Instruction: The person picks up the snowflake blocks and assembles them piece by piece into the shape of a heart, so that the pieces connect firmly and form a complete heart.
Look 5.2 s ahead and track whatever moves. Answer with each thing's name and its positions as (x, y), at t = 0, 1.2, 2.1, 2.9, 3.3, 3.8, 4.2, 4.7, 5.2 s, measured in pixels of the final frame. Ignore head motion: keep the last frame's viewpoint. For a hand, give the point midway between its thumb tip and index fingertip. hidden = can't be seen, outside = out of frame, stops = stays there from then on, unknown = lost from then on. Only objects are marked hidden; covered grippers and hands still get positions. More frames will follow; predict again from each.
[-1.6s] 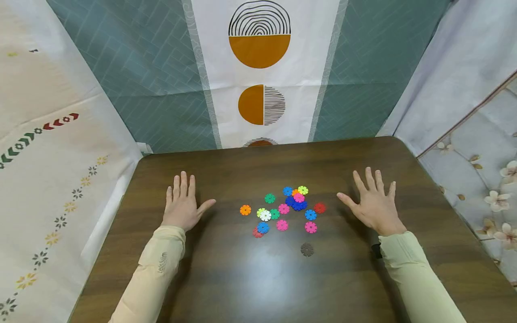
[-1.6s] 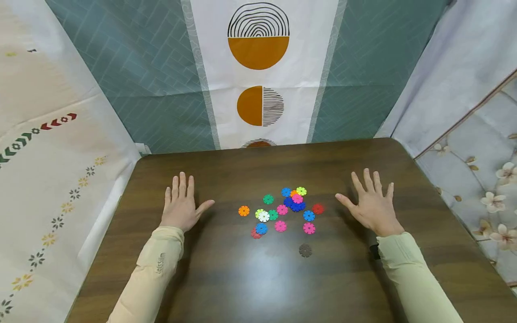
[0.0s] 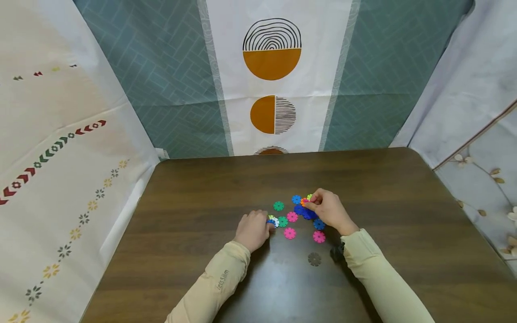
light blue snowflake block: (271, 222) (283, 193) (284, 193) (280, 193) (278, 189) (278, 189) (279, 190) stops
pink snowflake block: (305, 201) (292, 189) (291, 190) (282, 183) (277, 179) (271, 181) stops
red snowflake block: (328, 216) (328, 216) (328, 216) (328, 216) (328, 216) (328, 216) (326, 216) (326, 214) (308, 193)
left hand: (268, 227) (281, 192) (283, 192) (277, 189) (274, 187) (273, 190) stops
right hand: (307, 206) (289, 191) (289, 192) (298, 190) (318, 204) (324, 211) (325, 216) (325, 217) (306, 196)

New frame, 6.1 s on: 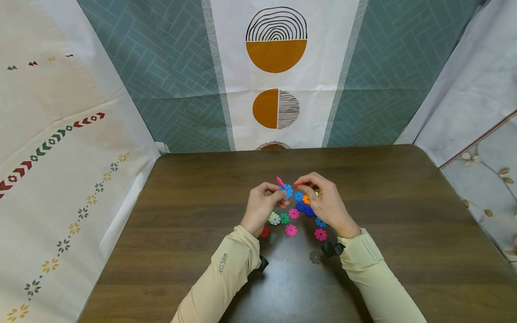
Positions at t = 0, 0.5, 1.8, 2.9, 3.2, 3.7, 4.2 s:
pink snowflake block: (280, 182) (282, 183) (280, 190) (275, 192) (276, 193) stops
dark blue snowflake block: (309, 211) (309, 211) (309, 211) (311, 208) (309, 193) (303, 182) (299, 183)
left hand: (282, 190) (284, 192) (289, 189) (288, 190) (290, 191) (293, 194) (294, 196)
right hand: (295, 187) (294, 187) (294, 192) (310, 208) (308, 193) (299, 178) (295, 180)

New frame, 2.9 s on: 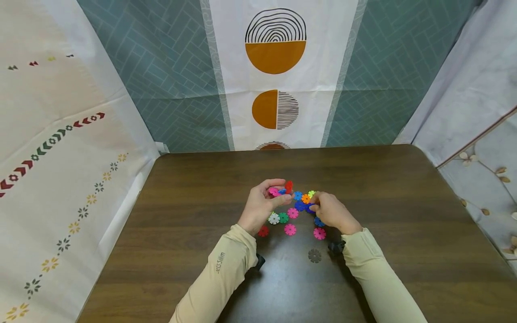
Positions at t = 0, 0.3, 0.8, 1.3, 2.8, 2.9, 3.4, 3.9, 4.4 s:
light blue snowflake block: (282, 192) (283, 192) (285, 195) (287, 196) (274, 205) (274, 204) (271, 205) stops
red snowflake block: (289, 187) (290, 188) (292, 191) (293, 193) (278, 195) (278, 194) (275, 195) stops
dark blue snowflake block: (309, 207) (308, 193) (302, 182) (298, 183) (283, 185) (283, 185) (280, 187) stops
dark blue snowflake block: (313, 209) (313, 209) (313, 209) (313, 209) (313, 209) (313, 209) (313, 208) (312, 205) (293, 195)
left hand: (286, 190) (289, 190) (292, 193) (293, 196) (281, 185) (280, 184) (277, 184) stops
right hand: (308, 207) (306, 193) (298, 178) (294, 180) (309, 202) (312, 207) (312, 210) (312, 207) (293, 195)

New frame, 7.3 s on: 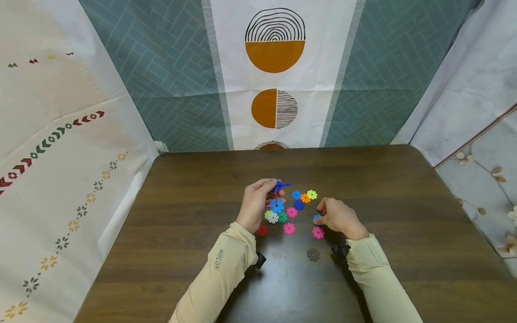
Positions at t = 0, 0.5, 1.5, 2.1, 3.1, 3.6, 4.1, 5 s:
dark blue snowflake block: (277, 187) (276, 188) (278, 190) (279, 189) (272, 183) stops
light blue snowflake block: (317, 219) (310, 204) (296, 189) (295, 189) (289, 181) stops
pink snowflake block: (318, 232) (318, 232) (318, 232) (318, 232) (318, 232) (318, 232) (317, 231) (300, 186)
right hand: (314, 216) (309, 204) (296, 185) (295, 185) (300, 193) (307, 228) (313, 230) (299, 189)

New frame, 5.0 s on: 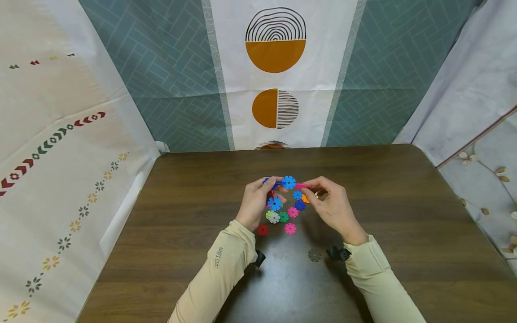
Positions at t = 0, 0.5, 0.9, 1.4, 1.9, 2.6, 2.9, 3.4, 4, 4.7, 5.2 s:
light blue snowflake block: (275, 204) (275, 205) (275, 204) (278, 213) (278, 215) (277, 213) (277, 214) (276, 215) (278, 214) stops
pink snowflake block: (267, 207) (268, 209) (267, 209) (269, 215) (268, 217) (270, 221) (269, 222) (268, 220) (269, 220) (269, 224) (270, 224)
red snowflake block: (272, 195) (273, 196) (272, 194) (274, 204) (273, 205) (269, 206) (269, 206) (269, 206) (271, 205) (273, 209) (273, 209)
dark blue snowflake block: (271, 185) (271, 186) (271, 185) (274, 197) (273, 198) (266, 199) (266, 199) (266, 199) (268, 198) stops
dark blue snowflake block: (279, 183) (280, 185) (279, 182) hidden hidden (270, 191) (269, 191) (268, 191) (271, 191) hidden hidden
light blue snowflake block: (288, 182) (289, 184) (288, 182) (288, 186) (287, 187) (277, 186) (275, 186) (275, 185) (277, 186) stops
pink snowflake block: (301, 187) (301, 185) (300, 189) (298, 190) (296, 190) (286, 185) (285, 185) (284, 182) (286, 183) stops
pink snowflake block: (292, 212) (292, 212) (292, 212) (292, 212) (292, 212) (292, 212) (292, 212) (294, 214) (300, 186) (296, 185) (294, 186)
right hand: (300, 190) (300, 190) (297, 193) (294, 195) (292, 196) (288, 219) (289, 211) (292, 214) (298, 182) (295, 182) (293, 183)

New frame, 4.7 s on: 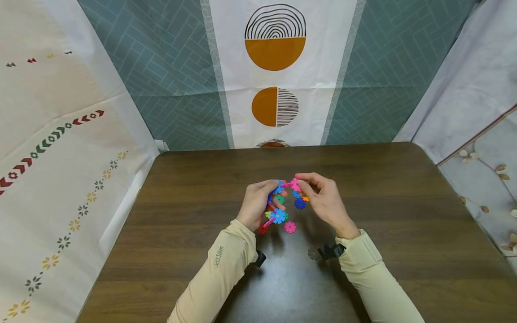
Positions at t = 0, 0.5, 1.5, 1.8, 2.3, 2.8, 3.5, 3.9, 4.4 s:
yellow snowflake block: (313, 194) (313, 194) (313, 194) (311, 192) (315, 196) (306, 179) (307, 180) (306, 181) (305, 186)
right hand: (295, 181) (293, 181) (304, 196) (308, 193) (313, 197) (304, 182) (303, 183) (304, 183) (302, 188)

